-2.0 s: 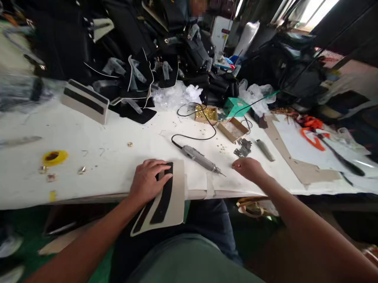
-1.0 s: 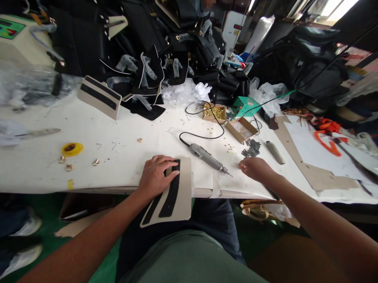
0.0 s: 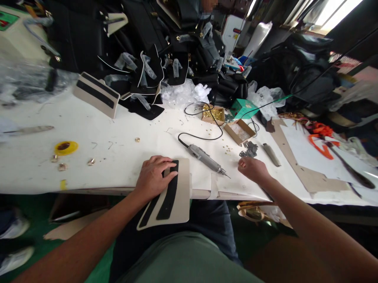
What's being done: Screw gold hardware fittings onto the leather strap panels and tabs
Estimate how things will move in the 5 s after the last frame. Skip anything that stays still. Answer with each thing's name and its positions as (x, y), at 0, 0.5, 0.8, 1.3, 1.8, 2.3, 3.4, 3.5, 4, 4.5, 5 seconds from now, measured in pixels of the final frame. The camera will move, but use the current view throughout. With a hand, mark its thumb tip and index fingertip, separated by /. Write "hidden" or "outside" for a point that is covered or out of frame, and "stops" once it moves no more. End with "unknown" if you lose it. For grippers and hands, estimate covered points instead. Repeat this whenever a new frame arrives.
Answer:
leather panel, beige with black strips on one side and black on the other: (168, 194) (168, 195) (167, 194) (168, 194) (172, 185) (169, 192) (176, 199) (176, 200) (177, 200) (176, 196) (177, 193)
right hand: (242, 166)/(241, 166) (228, 152)/(227, 154) (229, 153)/(228, 155) (226, 153)/(224, 155) (227, 152)/(224, 153) (230, 152)/(229, 154) (175, 170)/(176, 172) (175, 170)/(176, 172) (174, 169)/(178, 172) (175, 169)/(178, 172) (188, 161)/(189, 157)

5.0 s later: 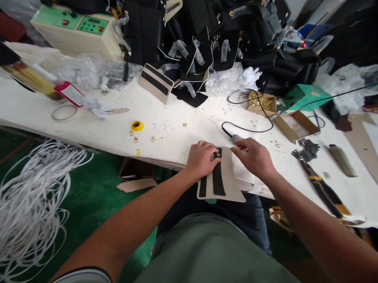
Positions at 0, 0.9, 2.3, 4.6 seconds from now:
leather panel, beige with black strips on one side and black on the other: (219, 175) (218, 181) (219, 184) (225, 208)
grey electric screwdriver: (241, 142) (260, 121) (251, 132) (248, 148)
left hand: (220, 159)/(219, 153) (220, 159)/(219, 152) (220, 159)/(218, 153) (186, 196)/(169, 174)
right hand: (233, 148)/(234, 144) (233, 126)/(238, 134) (221, 136)/(223, 141) (238, 211)/(234, 202)

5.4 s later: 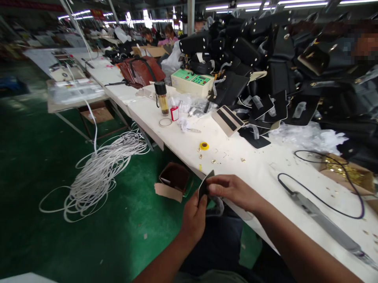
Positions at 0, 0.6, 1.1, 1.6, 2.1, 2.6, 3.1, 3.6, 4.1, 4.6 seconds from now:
leather panel, beige with black strips on one side and black on the other: (205, 187) (204, 195) (226, 198) (278, 223) (320, 243) (315, 241) (323, 256) outside (306, 262) (303, 277)
gold hardware fitting: (213, 161) (223, 173) (237, 192) (282, 219) (313, 241) (309, 239) (309, 240) hidden hidden hidden
left hand: (207, 195)/(208, 184) (201, 187)/(204, 187) (225, 197)/(225, 191) (279, 225)/(274, 218) (324, 264)/(314, 241) (323, 270)/(306, 242) outside/(302, 237) (315, 242)/(289, 209) (308, 232)/(290, 210) (307, 229)/(297, 215)
right hand: (210, 184)/(206, 182) (219, 164)/(218, 164) (237, 196)/(235, 195) (288, 226)/(286, 228) (323, 252)/(318, 248) (323, 251)/(316, 251) (301, 277)/(323, 247) (333, 258)/(321, 257) (316, 239)/(308, 241) (306, 225)/(304, 232)

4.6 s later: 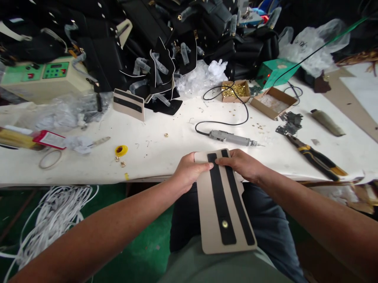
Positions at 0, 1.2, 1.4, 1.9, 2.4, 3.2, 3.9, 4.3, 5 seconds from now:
leather panel, beige with black strips on one side and black on the other: (223, 201) (216, 196) (215, 193) (215, 195) (217, 194) (224, 201) (223, 204) (223, 203) (223, 199)
left hand: (215, 166)/(210, 158) (214, 168)/(214, 165) stops
right hand: (215, 162)/(218, 167) (214, 167)/(218, 167) (222, 162)/(225, 159) (273, 134)/(270, 133) (271, 130)/(271, 134) (215, 166)/(218, 168) (214, 166)/(218, 169) (213, 167)/(217, 166) (230, 144)/(232, 134)

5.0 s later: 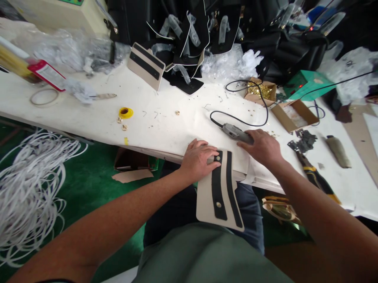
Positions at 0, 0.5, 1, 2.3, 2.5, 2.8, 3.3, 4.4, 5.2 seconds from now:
leather panel, beige with black strips on one side and black on the other: (219, 191) (219, 192) (219, 195) (220, 193) (220, 194) (219, 192) (217, 185) (215, 185) (232, 189)
grey electric screwdriver: (242, 136) (281, 125) (260, 135) (253, 135) (255, 134) (253, 134) (241, 134) (251, 141) (251, 141)
gold hardware fitting: hidden hidden hidden hidden hidden hidden hidden (219, 165) (243, 176)
left hand: (219, 164)/(219, 157) (220, 163)/(219, 156) (220, 164)/(220, 156) (221, 164)/(219, 157) (220, 163)/(220, 157) (220, 164)/(219, 156) (218, 163)/(218, 156) (211, 172)/(216, 173) (229, 179)/(229, 181)
right hand: (240, 141)/(245, 133) (259, 128)/(254, 135) (229, 139)/(232, 150) (222, 143)/(229, 149) (223, 140)/(229, 148) (223, 138)/(226, 149) (237, 137)/(241, 132) (232, 214)/(232, 200) (244, 182)/(240, 179)

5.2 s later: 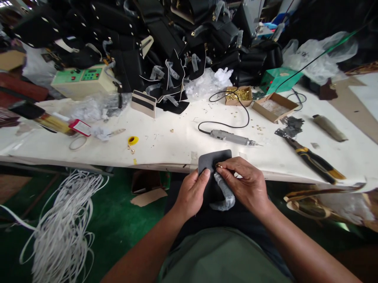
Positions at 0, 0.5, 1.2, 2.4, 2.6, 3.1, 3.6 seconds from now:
leather panel, beige with black strips on one side and black on the other: (216, 179) (216, 189) (221, 184) (211, 171) (213, 172) (217, 170) (230, 174)
gold hardware fitting: (219, 165) (219, 172) (219, 161) (202, 147) (205, 148) (210, 143) (226, 142)
left hand: (209, 170)/(215, 174) (212, 173)/(214, 183) (209, 162)/(214, 159) (217, 175)/(211, 190) (218, 176)/(214, 191) (220, 176)/(219, 186) (236, 180)/(228, 175)
right hand: (221, 170)/(217, 168) (223, 175)/(217, 176) (231, 165)/(232, 156) (225, 190)/(220, 186) (227, 194)/(219, 191) (228, 188)/(227, 184) (249, 195)/(256, 183)

